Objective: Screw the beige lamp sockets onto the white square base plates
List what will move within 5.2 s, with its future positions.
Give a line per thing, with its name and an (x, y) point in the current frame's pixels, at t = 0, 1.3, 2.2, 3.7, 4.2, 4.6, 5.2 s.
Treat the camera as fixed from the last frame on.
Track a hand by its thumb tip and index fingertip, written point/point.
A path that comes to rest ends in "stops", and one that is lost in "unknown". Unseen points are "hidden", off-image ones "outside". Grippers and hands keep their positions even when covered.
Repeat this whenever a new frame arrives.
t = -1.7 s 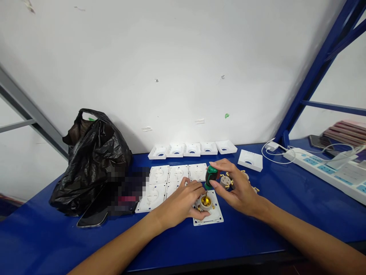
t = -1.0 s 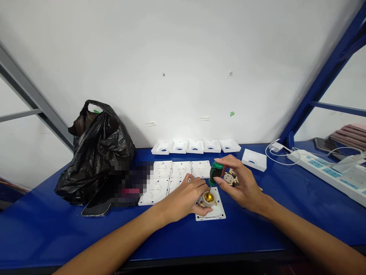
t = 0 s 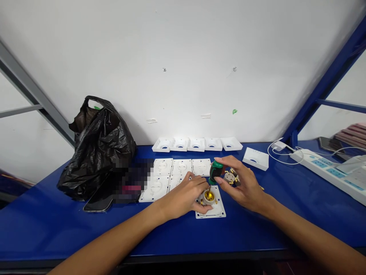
green and black screwdriver: (215, 173) (213, 171) (215, 171) (227, 171) (235, 161) (229, 170) (228, 173)
beige lamp socket with brass insert: (209, 197) (210, 197) (210, 197) (212, 203) stops
white square base plate: (210, 203) (210, 203) (210, 203) (213, 211) stops
left hand: (212, 210)/(208, 198) (214, 212)/(207, 198) (212, 211)/(207, 199) (221, 216)/(211, 199) (217, 217)/(212, 202) (219, 220)/(210, 202) (224, 214)/(210, 203)
right hand: (217, 179)/(215, 161) (217, 176)/(212, 157) (214, 180)/(217, 158) (219, 170)/(216, 158) (232, 156)/(240, 144) (225, 169)/(236, 154) (223, 173)/(233, 157)

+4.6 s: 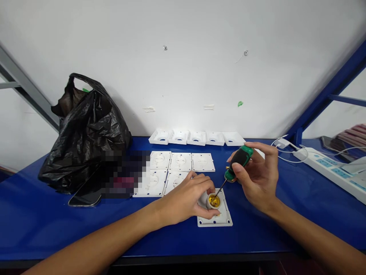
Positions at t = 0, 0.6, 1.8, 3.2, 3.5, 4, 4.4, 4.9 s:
green and black screwdriver: (236, 166) (235, 169) (231, 173) (233, 173) (232, 172) (225, 174) stops
left hand: (219, 218)/(210, 200) (226, 213)/(210, 200) (226, 218)/(211, 197) (223, 217)/(214, 205) (223, 216)/(216, 205) (223, 221)/(213, 205) (215, 219)/(214, 194) (219, 213)/(220, 196)
right hand: (231, 164)/(245, 148) (229, 169)/(243, 152) (221, 179)/(234, 159) (222, 178)/(237, 158) (222, 178)/(236, 157) (223, 180)/(224, 157) (221, 183)/(228, 159) (223, 179)/(230, 157)

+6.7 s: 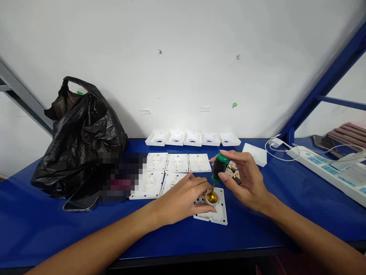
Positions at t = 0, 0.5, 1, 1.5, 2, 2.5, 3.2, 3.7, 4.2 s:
right hand: (217, 176)/(221, 154) (216, 181)/(224, 161) (217, 180)/(227, 161) (217, 179)/(225, 161) (217, 179)/(222, 159) (218, 178)/(227, 162) (220, 178)/(220, 160) (218, 178)/(218, 161) (218, 179)/(217, 161)

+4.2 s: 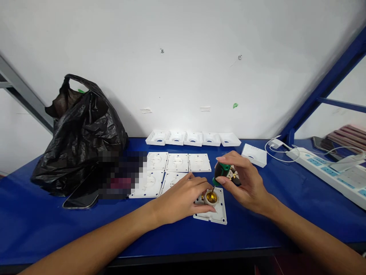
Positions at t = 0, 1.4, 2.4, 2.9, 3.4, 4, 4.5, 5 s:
left hand: (217, 214)/(213, 198) (218, 214)/(215, 194) (216, 213)/(216, 194) (215, 211)/(210, 194) (213, 207)/(213, 194) (216, 209)/(216, 194) stops
right hand: (218, 179)/(217, 161) (220, 180)/(216, 161) (215, 180)/(217, 161) (216, 178)/(222, 154) (218, 176)/(219, 154) (217, 179)/(215, 158) (216, 175)/(221, 155) (214, 178)/(217, 157)

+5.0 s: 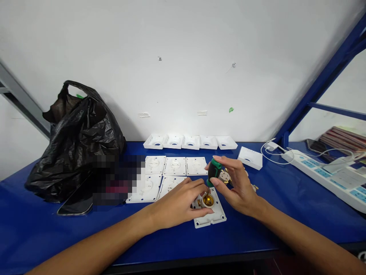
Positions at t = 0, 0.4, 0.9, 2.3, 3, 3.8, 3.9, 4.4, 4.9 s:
green and black screwdriver: (213, 173) (211, 173) (215, 173) (222, 175) (226, 176) (220, 180) (220, 181) (222, 180) (218, 166)
white square base plate: (209, 209) (209, 209) (209, 209) (209, 211) (207, 197) stops
left hand: (213, 213)/(211, 199) (214, 213)/(211, 198) (210, 216)/(215, 198) (210, 216)/(210, 202) (210, 215)/(212, 204) (211, 215)/(212, 204) (211, 214)/(211, 204) (211, 213)/(212, 200) (209, 201)/(209, 190)
right hand: (211, 182)/(213, 160) (210, 184)/(210, 161) (213, 182)/(216, 161) (212, 186)/(221, 163) (217, 181)/(225, 164) (228, 181)/(220, 168) (225, 185)/(219, 169) (216, 185)/(217, 165) (212, 170)/(214, 152)

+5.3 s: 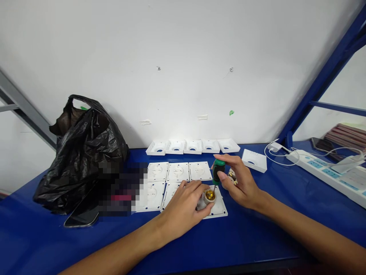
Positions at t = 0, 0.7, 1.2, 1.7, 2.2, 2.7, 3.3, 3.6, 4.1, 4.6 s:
right hand: (218, 175)/(214, 157) (220, 174)/(219, 157) (221, 176)/(220, 158) (222, 179)/(221, 161) (219, 182)/(218, 164) (219, 180)/(220, 161) (217, 180)/(218, 160) stops

